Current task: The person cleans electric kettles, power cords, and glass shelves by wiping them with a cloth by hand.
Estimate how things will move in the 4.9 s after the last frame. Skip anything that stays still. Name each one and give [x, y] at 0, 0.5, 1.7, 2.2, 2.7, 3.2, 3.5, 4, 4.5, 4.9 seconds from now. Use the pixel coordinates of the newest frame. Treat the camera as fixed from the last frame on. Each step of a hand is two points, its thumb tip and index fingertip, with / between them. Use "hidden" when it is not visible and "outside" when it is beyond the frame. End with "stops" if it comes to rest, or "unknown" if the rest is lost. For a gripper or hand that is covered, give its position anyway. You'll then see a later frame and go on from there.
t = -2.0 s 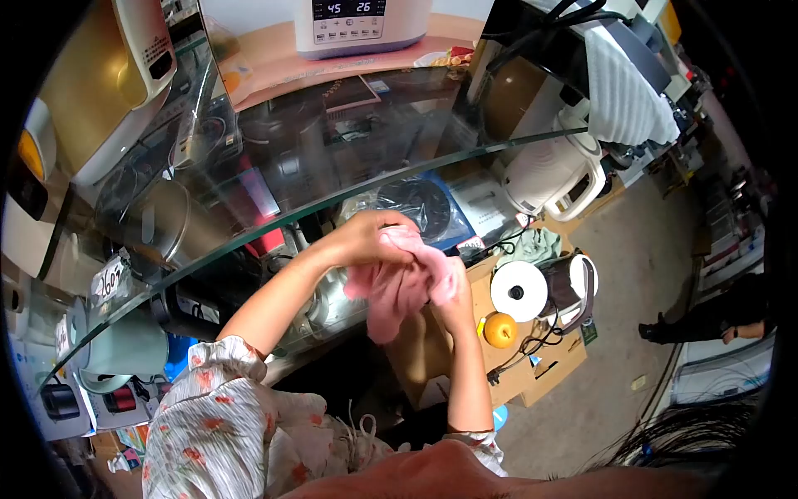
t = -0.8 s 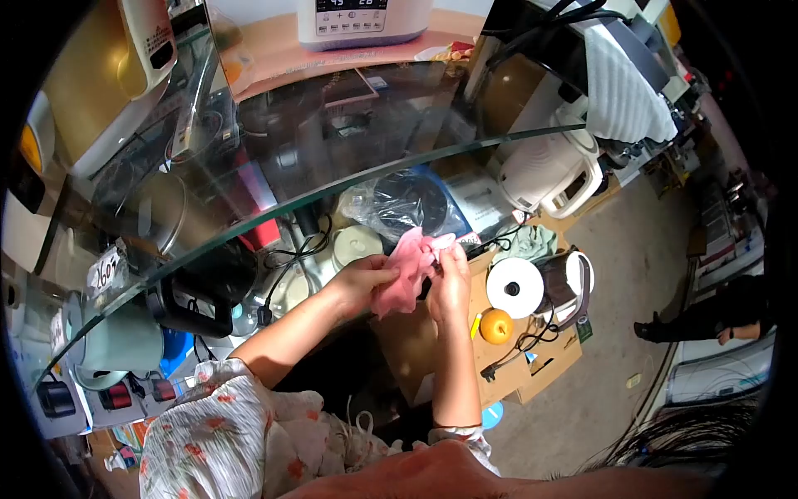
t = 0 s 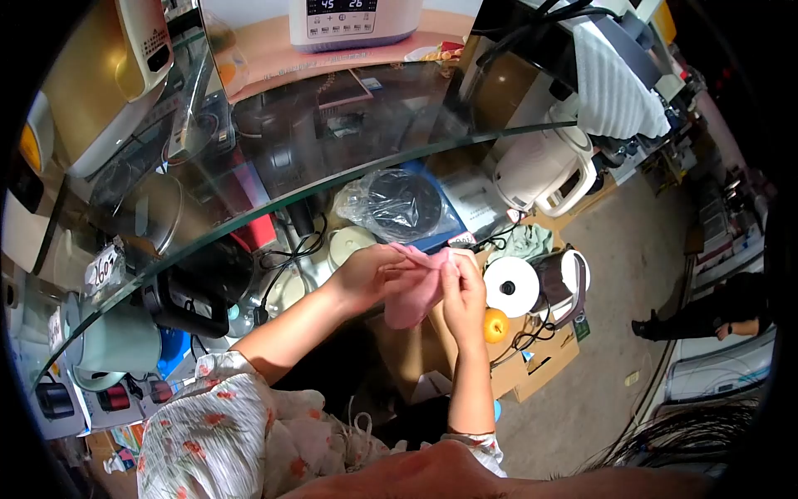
pink cleaning cloth: [415, 287] [452, 315] [435, 231] [390, 247] [388, 235] [398, 233] [420, 238] [444, 225] [442, 182] [417, 174]
left hand: [407, 255]/[420, 257] [414, 333]/[411, 320] [322, 223]/[330, 205] [329, 251]/[326, 246] [337, 259]/[317, 240] [354, 240]/[339, 224] [383, 245]/[384, 233] [393, 209]/[391, 190] [394, 218]/[394, 194] [394, 219]/[391, 195]
right hand: [442, 262]/[440, 255] [503, 279]/[494, 273] [560, 269]/[542, 260] [473, 251]/[467, 246] [353, 272]/[365, 240] [356, 248]/[362, 237] [428, 269]/[439, 270] [440, 249]/[449, 229] [443, 201]/[449, 191] [428, 192]/[425, 177]

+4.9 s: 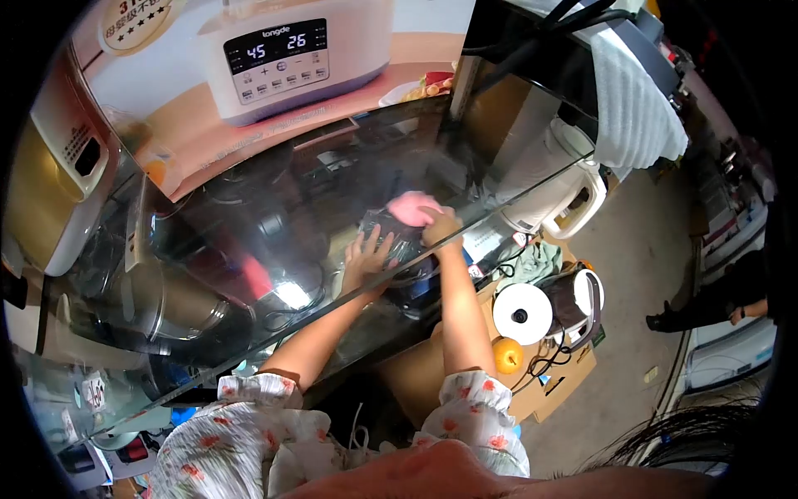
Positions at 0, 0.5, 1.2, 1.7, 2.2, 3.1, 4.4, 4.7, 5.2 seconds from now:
pink cleaning cloth: [414, 208] [434, 270] [350, 243] [391, 228] [351, 270] [362, 292] [424, 307] [391, 274] [419, 226]
left hand: [394, 263]/[388, 237] [405, 296]/[392, 263] [375, 233]/[365, 218] [417, 212]/[417, 198] [355, 253]/[347, 238] [368, 308]/[359, 273] [401, 270]/[400, 260] [377, 261]/[375, 235] [383, 263]/[373, 234]
right hand: [428, 227]/[423, 210] [435, 287]/[446, 267] [410, 281]/[416, 257] [415, 280]/[421, 257] [415, 281]/[421, 256] [417, 279]/[422, 255] [422, 300]/[431, 280] [397, 280]/[387, 263] [431, 235]/[424, 219]

